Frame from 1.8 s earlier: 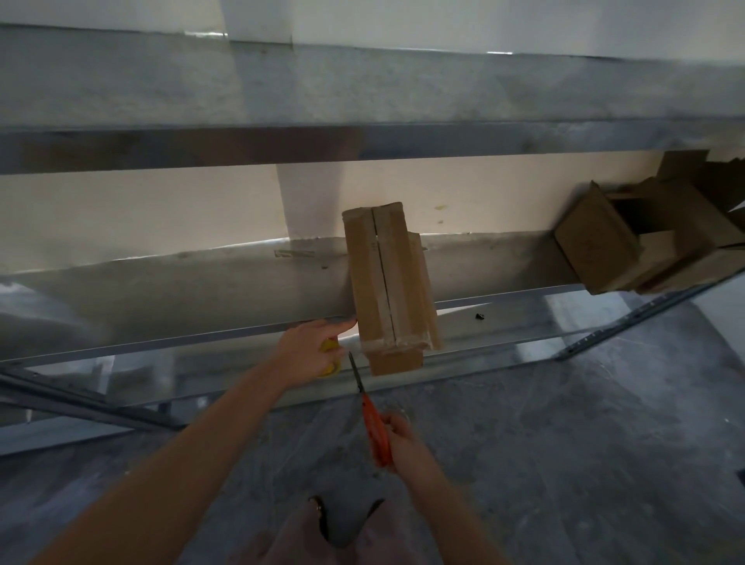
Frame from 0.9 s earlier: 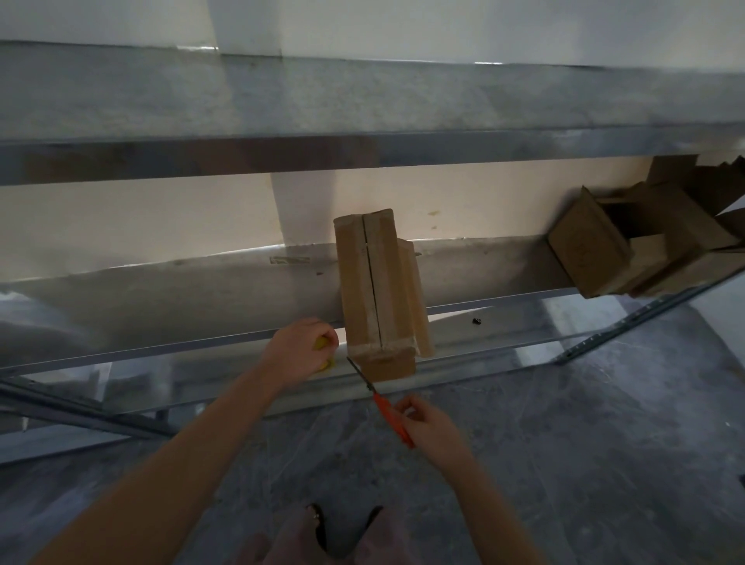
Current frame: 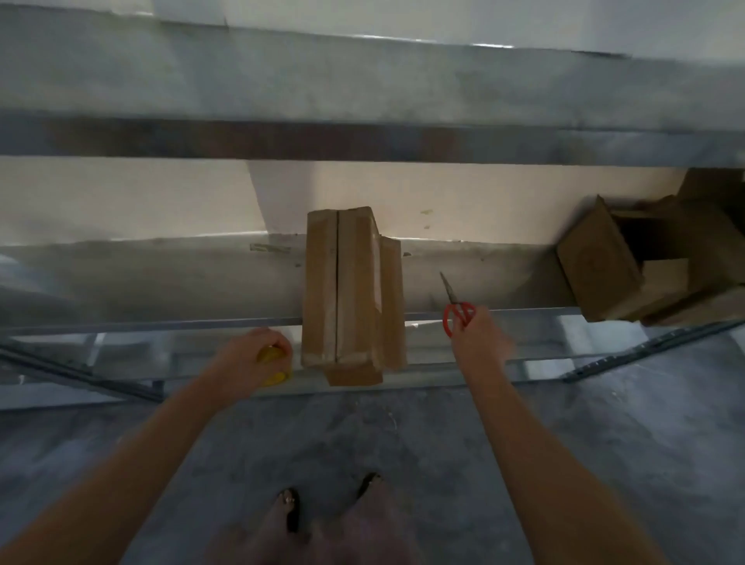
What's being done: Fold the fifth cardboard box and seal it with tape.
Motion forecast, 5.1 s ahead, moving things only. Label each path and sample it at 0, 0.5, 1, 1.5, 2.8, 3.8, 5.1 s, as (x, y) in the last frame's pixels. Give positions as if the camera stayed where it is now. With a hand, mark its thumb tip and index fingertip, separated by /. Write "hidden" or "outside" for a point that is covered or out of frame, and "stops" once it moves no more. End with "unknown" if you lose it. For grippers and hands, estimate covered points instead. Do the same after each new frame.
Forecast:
taped brown cardboard box: (349, 294) (349, 294) (349, 294) (350, 289) (342, 272) (336, 269) (328, 286)
red-handled scissors: (455, 308) (448, 288) (453, 293) stops
yellow tape roll: (272, 362) (275, 373) (278, 367) (273, 368) (271, 344) (209, 286) (187, 300)
left hand: (287, 360)/(291, 357) (296, 368)/(297, 363) (295, 367)/(295, 363) (289, 364)/(291, 361) (290, 339)/(294, 339) (211, 288)/(213, 278) (185, 303)/(190, 288)
right hand: (460, 313)/(469, 318) (457, 299)/(466, 298) (378, 384)/(393, 341) (305, 357)/(337, 329) (314, 344)/(335, 312) (329, 328)/(335, 306) (197, 309)/(209, 289)

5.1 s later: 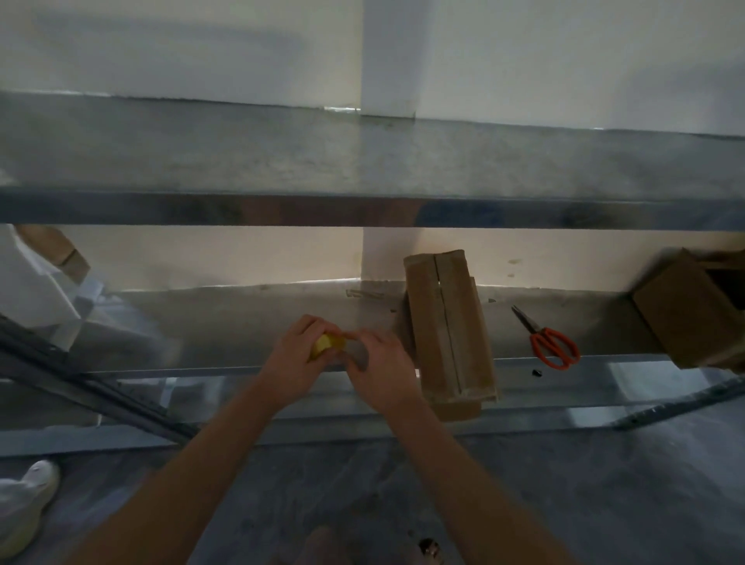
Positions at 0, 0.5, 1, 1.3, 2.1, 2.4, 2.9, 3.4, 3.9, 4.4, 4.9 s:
yellow tape roll: (325, 345) (324, 352) (336, 338) (312, 324) (277, 342) stops
left hand: (335, 348)/(339, 334) (341, 355)/(343, 338) (349, 343)/(352, 324) (341, 344)/(336, 296) (300, 353)/(298, 330) (295, 368)/(298, 342) (320, 360)/(313, 334) (438, 403)/(420, 360) (432, 392)/(437, 371) (421, 382)/(420, 368) (445, 391)/(433, 348)
right hand: (344, 353)/(348, 334) (341, 347)/(344, 342) (352, 334)/(354, 333) (343, 333)/(343, 332) (340, 348)/(339, 350) (339, 354)/(342, 357) (325, 354)/(336, 332) (484, 382)/(491, 347) (491, 395)/(494, 353) (486, 383)/(491, 343) (477, 399)/(487, 345)

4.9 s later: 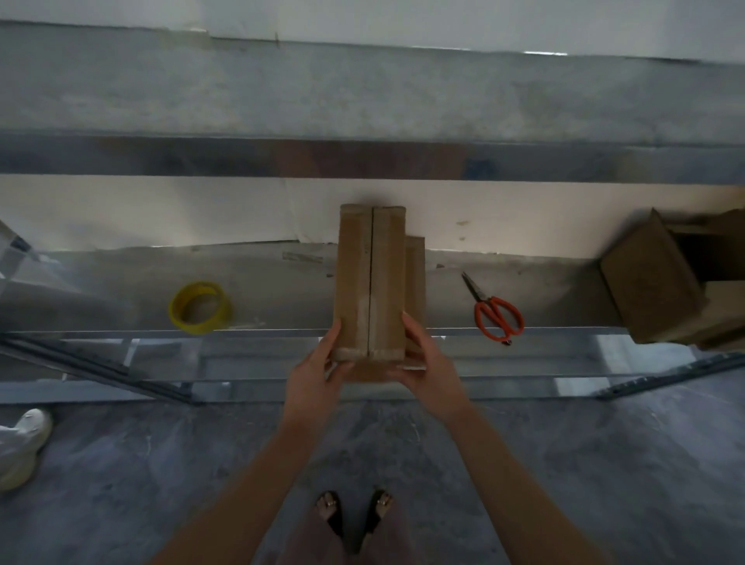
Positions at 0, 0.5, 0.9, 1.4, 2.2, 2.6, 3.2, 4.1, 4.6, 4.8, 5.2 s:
taped brown cardboard box: (375, 287) (368, 292) (376, 286) (399, 289) (380, 293) (381, 296) (361, 313) (352, 278) (356, 273) (355, 275) (349, 281)
left hand: (351, 362)/(337, 317) (344, 349)/(337, 313) (365, 369)/(349, 321) (353, 285)/(336, 236) (322, 311)/(299, 276) (323, 351)/(297, 293) (356, 387)/(323, 317) (336, 344)/(325, 296) (341, 332)/(329, 279) (342, 341)/(329, 286) (340, 355)/(325, 294)
right hand: (387, 371)/(402, 315) (391, 349)/(401, 303) (398, 352)/(415, 315) (395, 359)/(459, 337) (448, 332)/(473, 314) (386, 313)/(429, 288) (351, 387)/(395, 318) (352, 342)/(379, 284) (355, 332)/(384, 274) (357, 342)/(383, 283) (359, 360)/(384, 296)

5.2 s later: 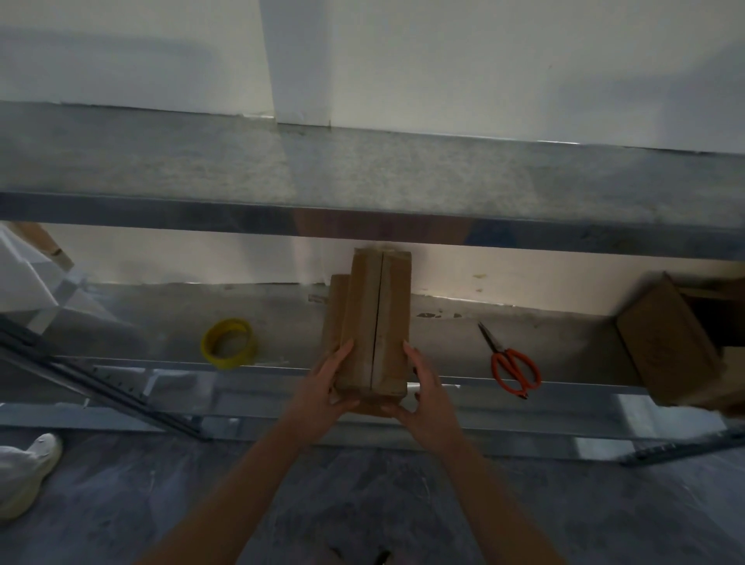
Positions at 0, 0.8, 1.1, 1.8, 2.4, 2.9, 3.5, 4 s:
yellow tape roll: (229, 344) (229, 344) (229, 344) (222, 350) (236, 425) (280, 420) (302, 400) (295, 391)
left hand: (361, 398)/(351, 338) (219, 383)/(221, 345) (206, 373)/(219, 340) (203, 368)/(210, 366) (231, 444)/(245, 405) (297, 438)/(298, 403) (319, 413)/(317, 391) (308, 395)/(310, 373)
right hand: (379, 404)/(405, 343) (244, 385)/(247, 345) (249, 368)/(268, 343) (254, 366)/(259, 371) (283, 416)/(291, 415) (369, 422)/(378, 423) (407, 396)/(416, 402) (404, 392)/(413, 396)

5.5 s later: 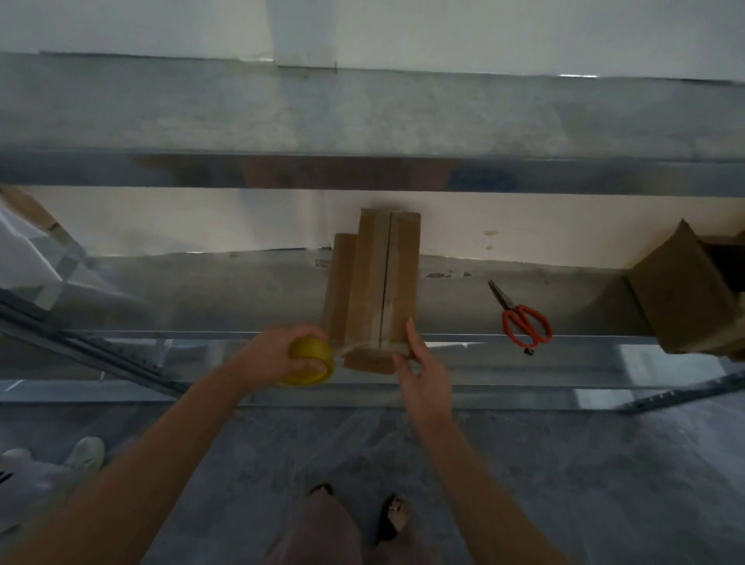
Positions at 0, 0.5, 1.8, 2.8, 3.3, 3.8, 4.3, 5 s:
red-handled scissors: (518, 317) (518, 317) (511, 310) (396, 431) (324, 425) (322, 410) (326, 401) (375, 432)
yellow tape roll: (306, 360) (302, 337) (315, 357) (306, 348) (295, 348) (294, 347) (298, 346) (300, 338)
left hand: (326, 366)/(329, 338) (318, 348)/(314, 326) (330, 364)/(331, 339) (316, 357)/(320, 338) (309, 355)/(314, 340) (310, 354)/(314, 341) (315, 351)/(315, 339) (310, 348)/(313, 332)
right hand: (394, 353)/(410, 317) (392, 351)/(405, 316) (515, 321)/(523, 314) (383, 441)/(402, 437) (309, 430)/(318, 434) (318, 422)/(313, 425) (328, 414)/(324, 418) (371, 436)/(392, 422)

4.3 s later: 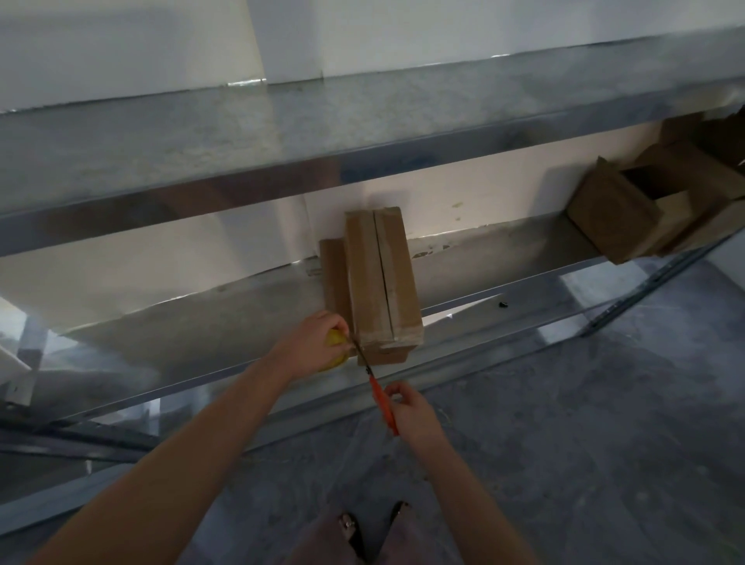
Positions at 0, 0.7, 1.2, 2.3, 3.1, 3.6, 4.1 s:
red-handled scissors: (376, 388) (429, 398) (466, 303) (462, 281) stops
yellow tape roll: (334, 346) (330, 341) (337, 344) (334, 351) (319, 347) (305, 356) (267, 360)
left hand: (352, 345)/(348, 335) (343, 346)/(339, 332) (356, 346)/(350, 334) (354, 353)/(347, 338) (330, 354)/(331, 344) (320, 355)/(318, 340) (285, 365)/(276, 349)
right hand: (383, 398)/(381, 402) (429, 402)/(440, 385) (470, 313)/(480, 301) (413, 376)/(420, 346) (373, 337)/(395, 306) (378, 352)/(402, 310) (284, 366)/(290, 355)

